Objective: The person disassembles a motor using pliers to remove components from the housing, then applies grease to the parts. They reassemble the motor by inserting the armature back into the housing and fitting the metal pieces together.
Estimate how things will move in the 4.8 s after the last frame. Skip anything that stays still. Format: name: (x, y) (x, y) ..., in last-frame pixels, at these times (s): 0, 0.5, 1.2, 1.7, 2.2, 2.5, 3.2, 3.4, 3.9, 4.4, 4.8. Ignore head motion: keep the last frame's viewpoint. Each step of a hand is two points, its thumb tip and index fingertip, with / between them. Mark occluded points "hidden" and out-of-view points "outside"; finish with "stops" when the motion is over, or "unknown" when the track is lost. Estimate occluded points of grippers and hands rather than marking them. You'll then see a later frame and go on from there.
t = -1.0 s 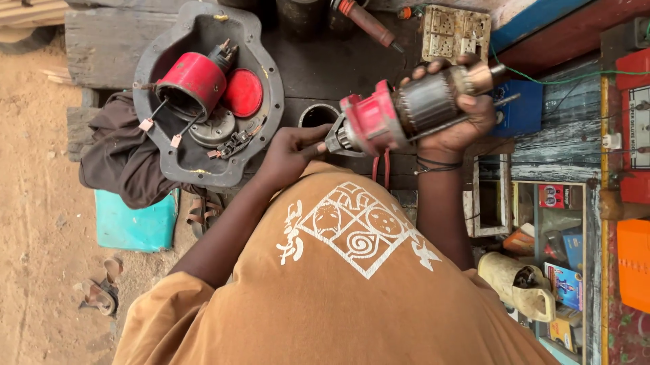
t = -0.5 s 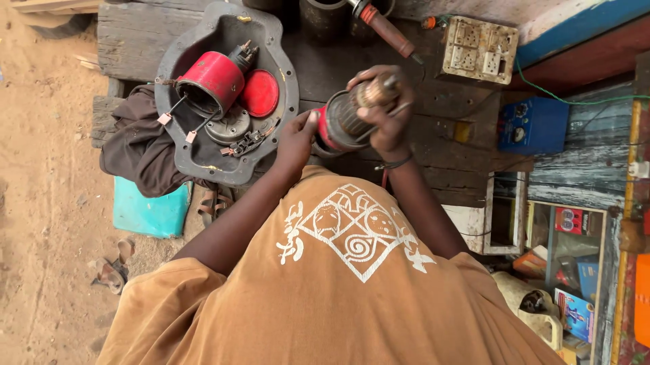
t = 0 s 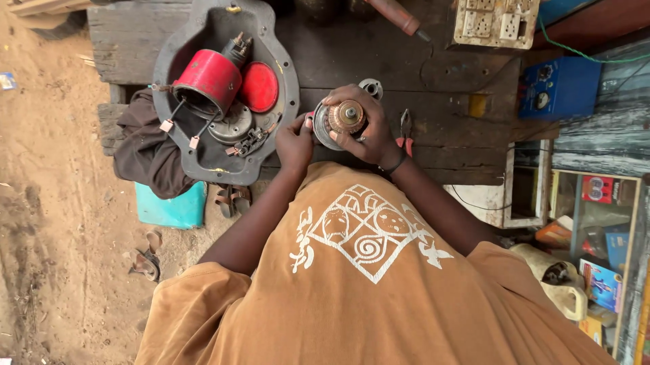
starter motor armature with red end housing: (344, 119) (347, 117) (350, 114) (348, 111) (351, 112) (348, 116) (350, 109) (344, 105) (357, 92) (353, 99) (353, 100)
left hand: (310, 121)/(310, 116) (355, 148)/(323, 90) (359, 142)/(327, 87) (355, 136)/(323, 84) (360, 142)/(326, 87) (360, 143)/(327, 90) (361, 142)/(327, 87) (369, 136)/(327, 84) (373, 101)/(335, 81) (379, 123)/(341, 65) (367, 123)/(337, 51)
right hand: (334, 134)/(331, 103) (330, 131)/(341, 84) (358, 143)/(384, 95) (370, 146)/(377, 124) (364, 160)/(378, 123) (348, 145)/(364, 90) (377, 163)/(375, 145) (363, 176)/(357, 164) (371, 171)/(365, 167) (363, 157)/(363, 147) (359, 153)/(361, 142)

